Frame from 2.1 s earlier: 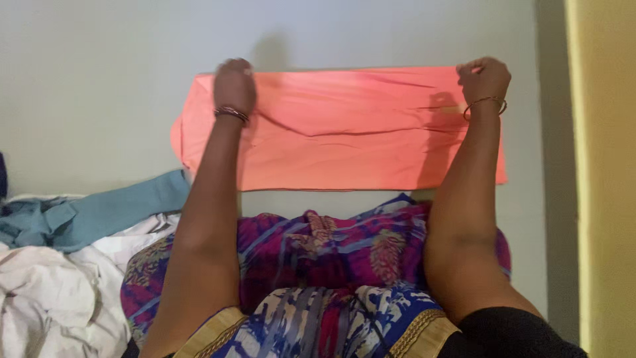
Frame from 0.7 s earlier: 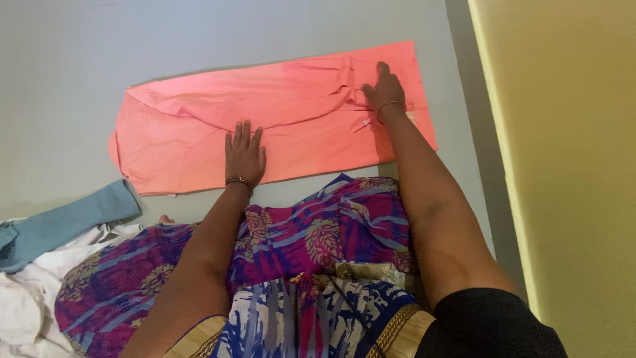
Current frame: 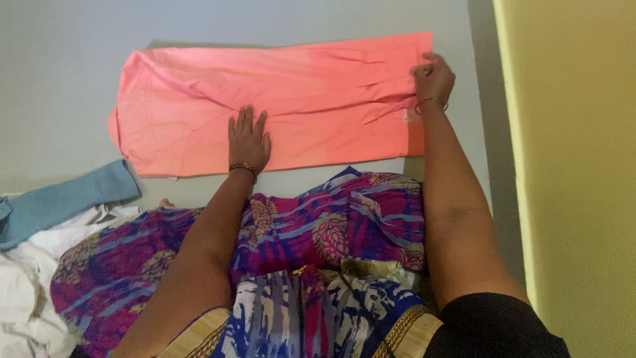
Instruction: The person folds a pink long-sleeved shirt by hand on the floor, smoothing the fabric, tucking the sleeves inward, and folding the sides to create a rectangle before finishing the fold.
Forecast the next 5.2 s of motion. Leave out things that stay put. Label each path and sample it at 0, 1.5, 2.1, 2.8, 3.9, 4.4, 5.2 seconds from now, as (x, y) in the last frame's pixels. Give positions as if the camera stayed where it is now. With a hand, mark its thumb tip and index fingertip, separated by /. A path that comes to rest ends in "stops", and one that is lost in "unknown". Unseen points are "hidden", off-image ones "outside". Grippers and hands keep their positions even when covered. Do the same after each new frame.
pink long-sleeved shirt: (278, 107) (282, 105) (282, 105) (282, 102) (279, 95) (279, 95) (287, 98)
left hand: (267, 134)/(262, 111) (145, 74)/(143, 61) (139, 71)/(136, 68) (138, 66)/(136, 65) (117, 52)/(125, 54) (146, 35)/(146, 39) (149, 46)/(153, 53)
right hand: (413, 73)/(423, 59) (402, 82)/(402, 69) (407, 76)/(411, 63) (459, 77)/(466, 82) (403, 76)/(401, 68) (403, 63)/(401, 54) (397, 87)/(395, 79)

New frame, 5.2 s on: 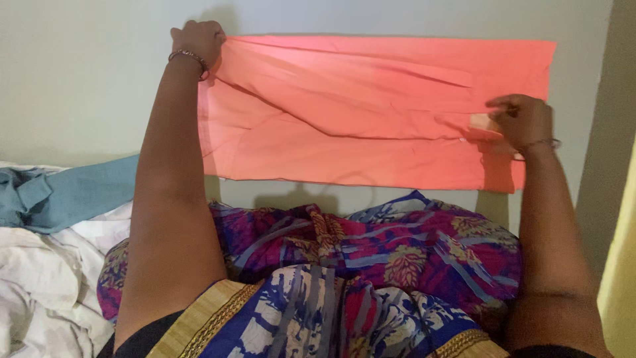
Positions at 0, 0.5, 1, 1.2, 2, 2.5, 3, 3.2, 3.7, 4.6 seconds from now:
pink long-sleeved shirt: (360, 111) (347, 106) (344, 104) (350, 110) (353, 103) (346, 112) stops
left hand: (220, 37)/(222, 45) (225, 40)/(210, 25) (226, 36)/(213, 18) (304, 70)/(297, 52) (311, 90)/(299, 64) (307, 93)/(294, 68) (268, 73)/(248, 51) (253, 67)/(225, 47) (226, 55)/(192, 42) (338, 108)/(326, 77)
right hand: (492, 114)/(490, 104) (508, 92)/(510, 81) (521, 88)/(521, 66) (495, 100)/(507, 68) (508, 90)/(520, 75) (443, 101)/(455, 73) (447, 102)/(457, 75) (448, 102)/(457, 75) (450, 102)/(460, 75) (453, 106)/(464, 79)

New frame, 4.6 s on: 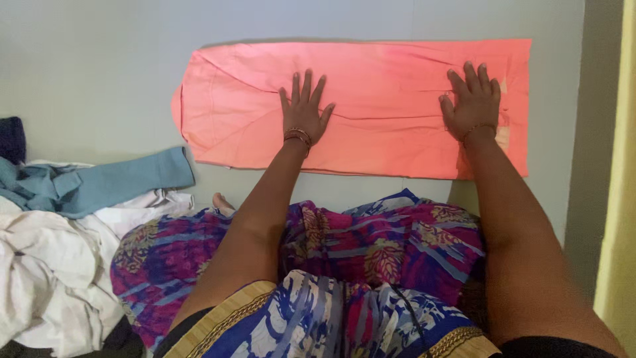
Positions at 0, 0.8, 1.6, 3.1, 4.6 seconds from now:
left hand: (334, 102)/(321, 73) (321, 95)/(314, 67) (321, 93)/(314, 65) (263, 126)/(249, 103) (341, 133)/(338, 101)
right hand: (444, 97)/(453, 71) (422, 95)/(450, 61) (378, 115)/(390, 79) (429, 102)/(440, 72) (402, 145)/(413, 108)

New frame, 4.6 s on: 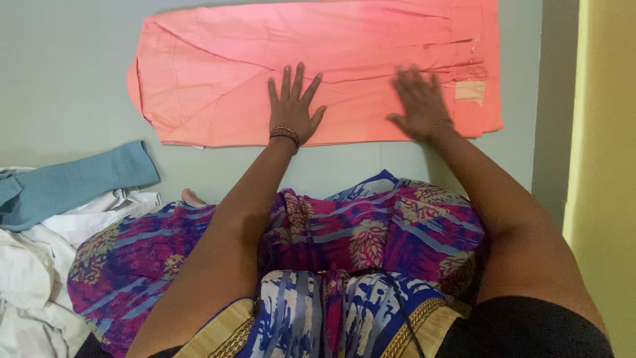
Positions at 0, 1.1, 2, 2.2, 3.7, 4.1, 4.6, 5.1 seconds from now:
pink long-sleeved shirt: (318, 72) (318, 72) (281, 90) (281, 88) (254, 76) (256, 68) (254, 69) (251, 70)
left hand: (324, 107)/(318, 72) (278, 117)/(274, 86) (341, 153)/(342, 125) (341, 151)/(343, 123) (304, 64)/(327, 52) (337, 52)/(345, 48) (310, 55)/(321, 54) (305, 47)/(316, 45)
right hand: (388, 117)/(397, 77) (461, 96)/(471, 91) (431, 93)/(444, 93) (431, 84)/(447, 78) (382, 57)/(369, 42) (361, 150)/(332, 134) (410, 60)/(412, 45) (406, 69)/(408, 58)

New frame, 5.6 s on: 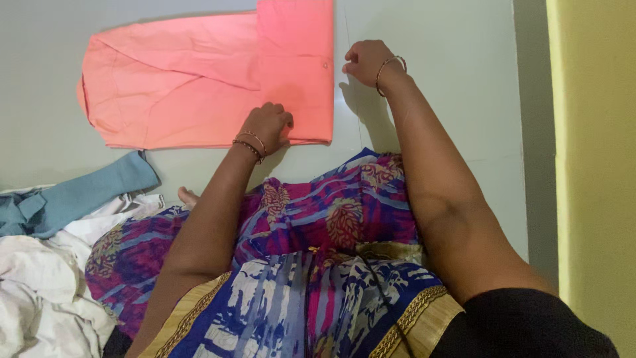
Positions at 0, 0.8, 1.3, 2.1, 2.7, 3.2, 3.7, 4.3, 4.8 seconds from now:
pink long-sleeved shirt: (217, 82) (219, 76) (218, 75) (214, 78) (200, 81) (189, 83) (189, 76) (185, 81) (185, 81)
left hand: (286, 142)/(286, 127) (293, 135)/(288, 131) (289, 135)/(286, 135) (343, 164)/(337, 124) (337, 154)/(339, 131) (344, 154)/(340, 128) (338, 160)/(338, 125) (330, 134)/(309, 101) (315, 153)/(307, 100)
right hand: (345, 69)/(351, 59) (346, 70)/(349, 56) (345, 76)/(346, 59) (340, 82)/(324, 60) (313, 79)/(312, 43) (300, 66)/(309, 23) (298, 32)/outside (266, 50)/(270, 13) (259, 38)/(262, 2)

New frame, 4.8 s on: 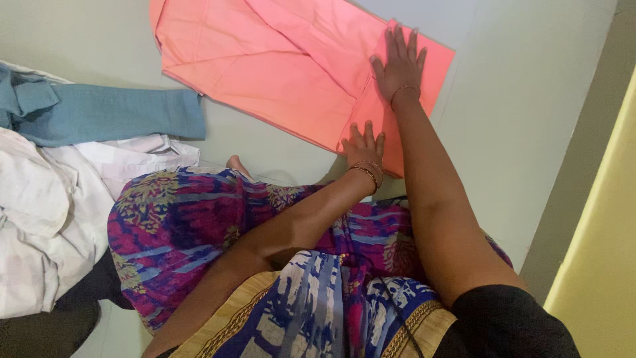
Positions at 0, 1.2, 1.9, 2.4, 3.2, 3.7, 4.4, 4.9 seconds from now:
pink long-sleeved shirt: (303, 66) (303, 66) (303, 66) (303, 66) (303, 66) (311, 56) (361, 34) (401, 35)
left hand: (365, 181)/(381, 132) (368, 167)/(382, 130) (369, 166)/(383, 130) (369, 170)/(383, 131) (370, 173)/(387, 130) (380, 161)/(388, 134) (378, 166)/(386, 139) (371, 105)/(368, 104)
right hand: (372, 59)/(391, 30) (405, 84)/(415, 56) (391, 105)/(400, 78) (384, 115)/(399, 83) (387, 45)/(403, 15) (394, 94)/(399, 68) (422, 72)/(424, 58) (379, 88)/(386, 73)

